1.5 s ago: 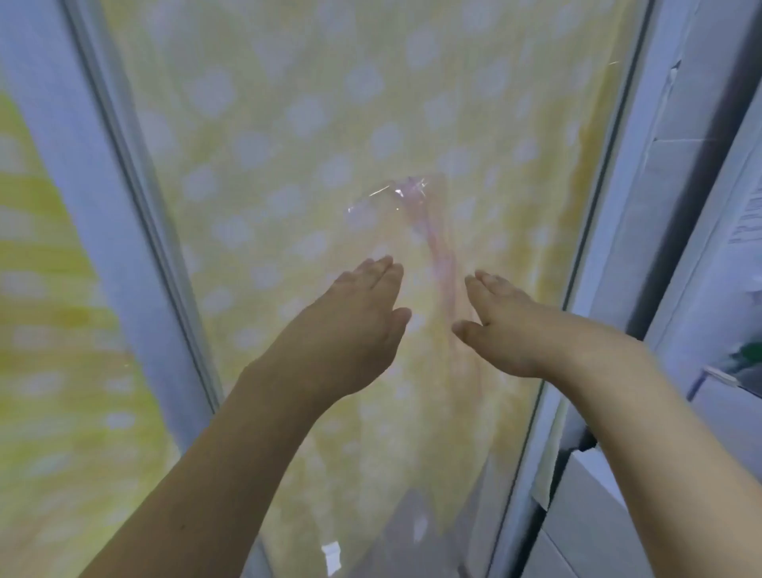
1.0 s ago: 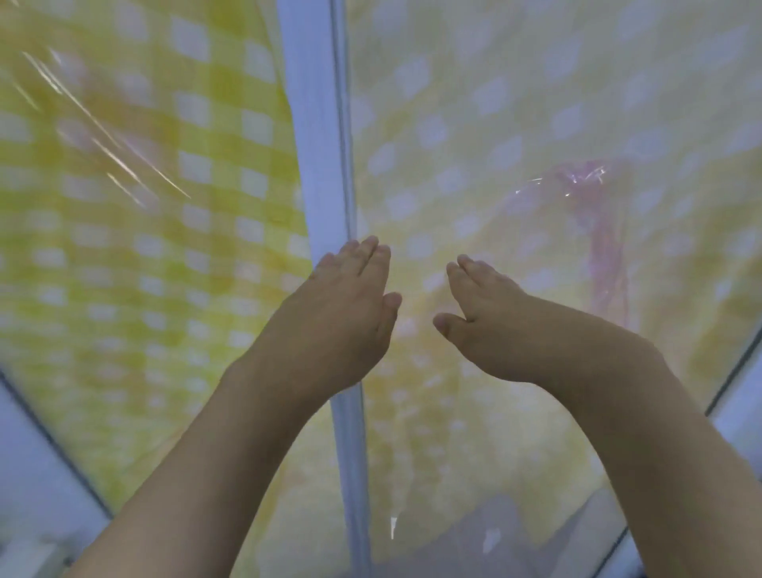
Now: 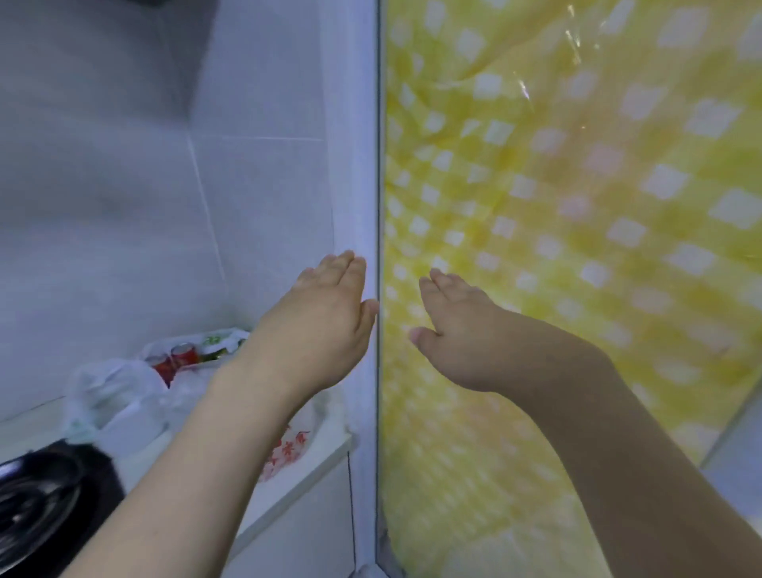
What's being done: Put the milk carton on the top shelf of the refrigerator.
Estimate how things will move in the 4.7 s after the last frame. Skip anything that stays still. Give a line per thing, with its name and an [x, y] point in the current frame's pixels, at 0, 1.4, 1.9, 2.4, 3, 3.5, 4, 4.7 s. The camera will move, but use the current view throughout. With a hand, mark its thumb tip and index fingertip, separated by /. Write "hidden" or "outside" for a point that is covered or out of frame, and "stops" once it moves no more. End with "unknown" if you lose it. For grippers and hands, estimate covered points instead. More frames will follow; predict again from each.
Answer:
red soda can: [160, 368] [160, 368] [160, 368] [160, 368] [158, 359] [161, 370] [146, 334] [44, 265]
red soda can: [185, 356] [185, 356] [185, 356] [185, 356] [178, 350] [183, 357] [176, 327] [129, 253]
left hand: [373, 292]/[358, 246] [153, 278]/[139, 252] [120, 275]/[109, 253] [128, 302]/[121, 292] [156, 350]/[151, 349] [170, 367]/[157, 364] [156, 334]/[145, 332] [59, 248]/[34, 241]
right hand: [409, 319]/[421, 268] [196, 285]/[198, 258] [166, 281]/[168, 259] [169, 301]/[171, 288] [175, 348]/[179, 337] [175, 364]/[180, 351] [169, 338]/[171, 324] [107, 236]/[119, 228]

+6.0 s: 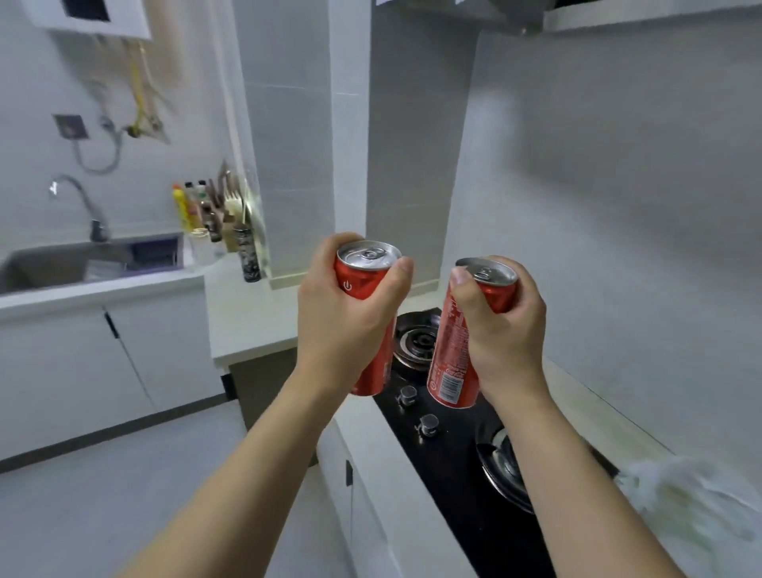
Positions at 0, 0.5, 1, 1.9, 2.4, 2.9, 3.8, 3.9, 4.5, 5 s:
red soda can: [369, 316] [47, 328] outside hidden hidden hidden hidden hidden hidden hidden
red soda can: [469, 333] [207, 319] outside hidden hidden hidden hidden hidden hidden hidden
left hand: [409, 261]/[374, 243] [59, 257]/[23, 238] outside unknown
right hand: [450, 272]/[463, 271] [130, 262]/[176, 255] outside unknown

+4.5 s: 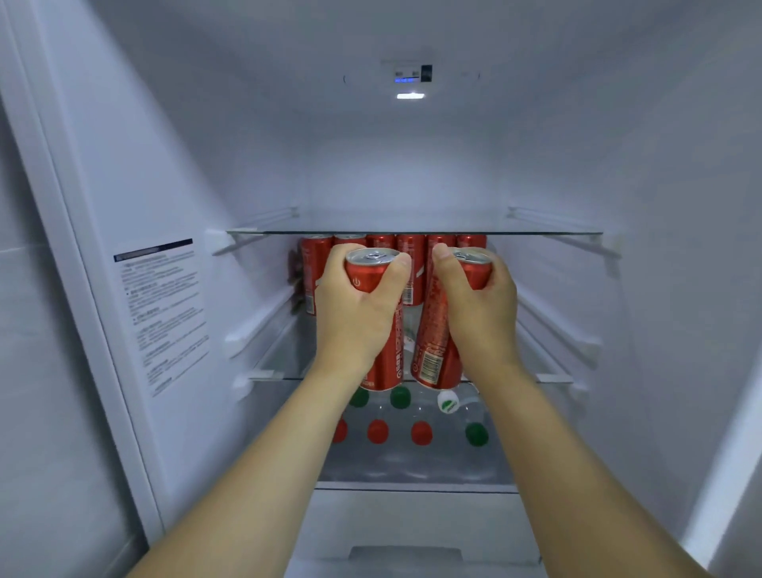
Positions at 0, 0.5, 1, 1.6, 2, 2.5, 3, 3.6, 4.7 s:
red soda can: [379, 317] [376, 306] [380, 278] [386, 275] [384, 274] [384, 272] [384, 273] [383, 273] [378, 278]
red soda can: [450, 318] [435, 306] [421, 285] [418, 279] [415, 277] stops
left hand: [402, 254]/[381, 250] [400, 254]/[375, 250] [402, 251]/[377, 244] [405, 274]/[361, 247] [394, 282]/[377, 274] [392, 284]/[378, 273] [392, 283]/[378, 270] [391, 284]/[378, 271] [322, 343]/[312, 312]
right hand: [439, 246]/[447, 252] [446, 243]/[433, 256] [435, 240]/[422, 250] [422, 258]/[426, 256] [416, 265]/[434, 253] [416, 265]/[435, 252] [416, 265]/[435, 252] [415, 267]/[435, 253] [408, 387]/[424, 346]

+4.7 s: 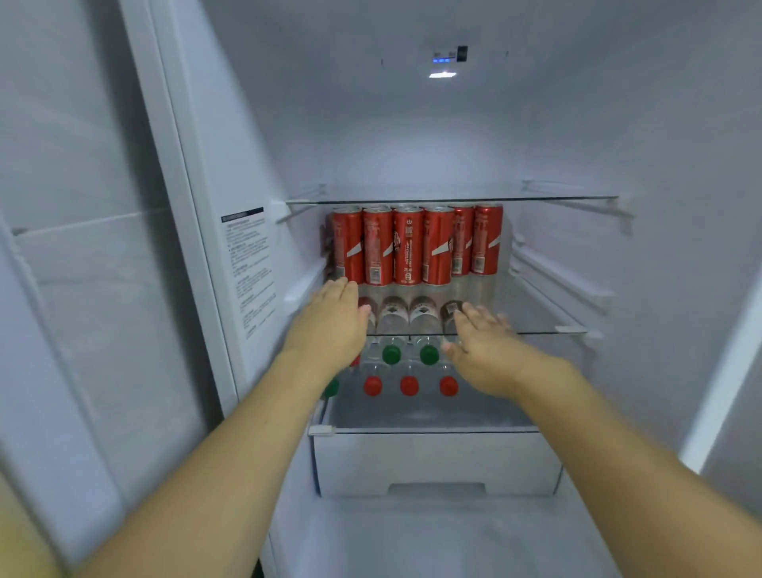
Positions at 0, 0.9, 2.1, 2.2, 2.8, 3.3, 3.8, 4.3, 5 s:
left hand: [368, 301]/[355, 276] [333, 331]/[319, 293] unknown
right hand: [445, 337]/[455, 305] [372, 348]/[379, 309] unknown

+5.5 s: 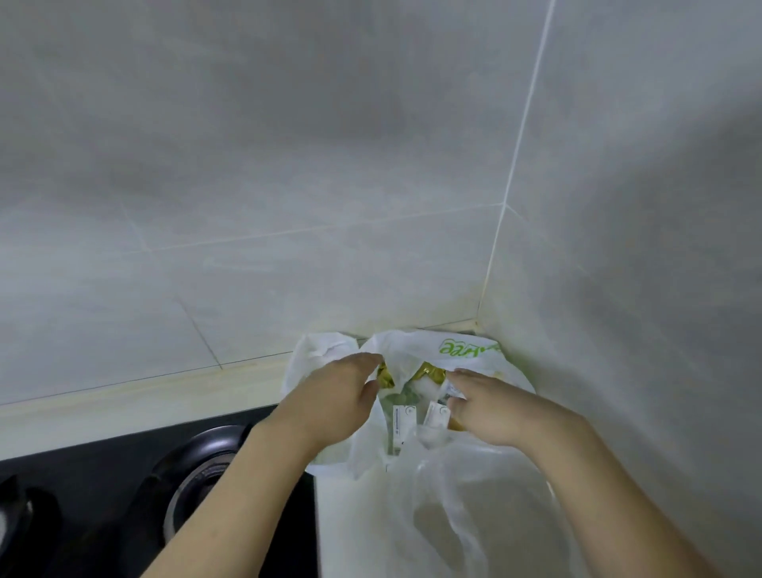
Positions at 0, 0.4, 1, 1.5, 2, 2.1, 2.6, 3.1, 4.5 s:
small white milk carton: [404, 427] [404, 427] [406, 424] [387, 344] [336, 321] [321, 332] [76, 521] hidden hidden
small white milk carton: [436, 418] [436, 418] [431, 418] [438, 354] [431, 306] [424, 311] [215, 423] outside hidden
left hand: [376, 373]/[383, 348] [403, 405]/[408, 376] [401, 428]/[406, 403] [404, 355]/[382, 318] [346, 292]/[283, 253] [332, 300]/[266, 261] [88, 465]/outside unknown
right hand: [452, 389]/[443, 376] [437, 404]/[436, 394] [427, 423]/[434, 408] [434, 368]/[440, 341] [418, 289]/[460, 247] [403, 291]/[442, 246] [180, 416]/[218, 333] unknown

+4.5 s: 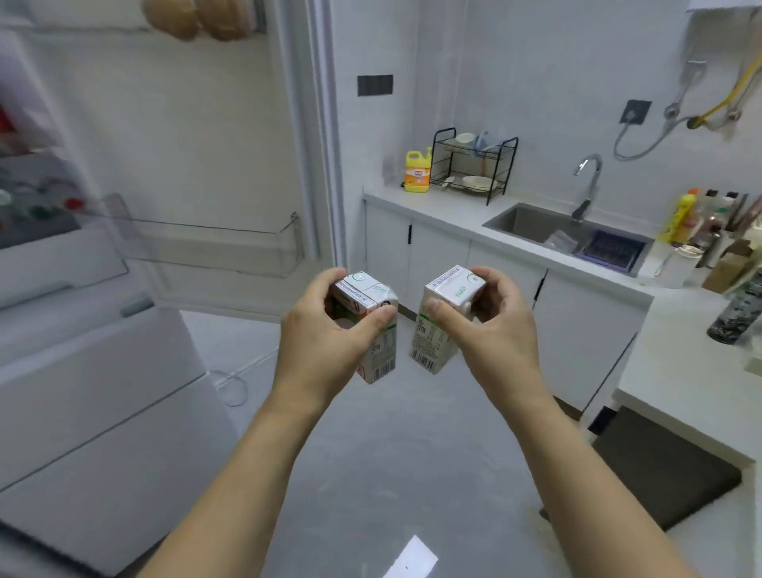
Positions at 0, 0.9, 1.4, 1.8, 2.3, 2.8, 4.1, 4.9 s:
small white milk carton: [369, 327] outside outside outside outside outside outside outside
small white milk carton: [444, 318] outside outside outside outside outside outside outside
left hand: [390, 310]/[351, 270] outside outside outside outside outside outside outside
right hand: [430, 304]/[463, 269] outside outside outside outside outside outside outside

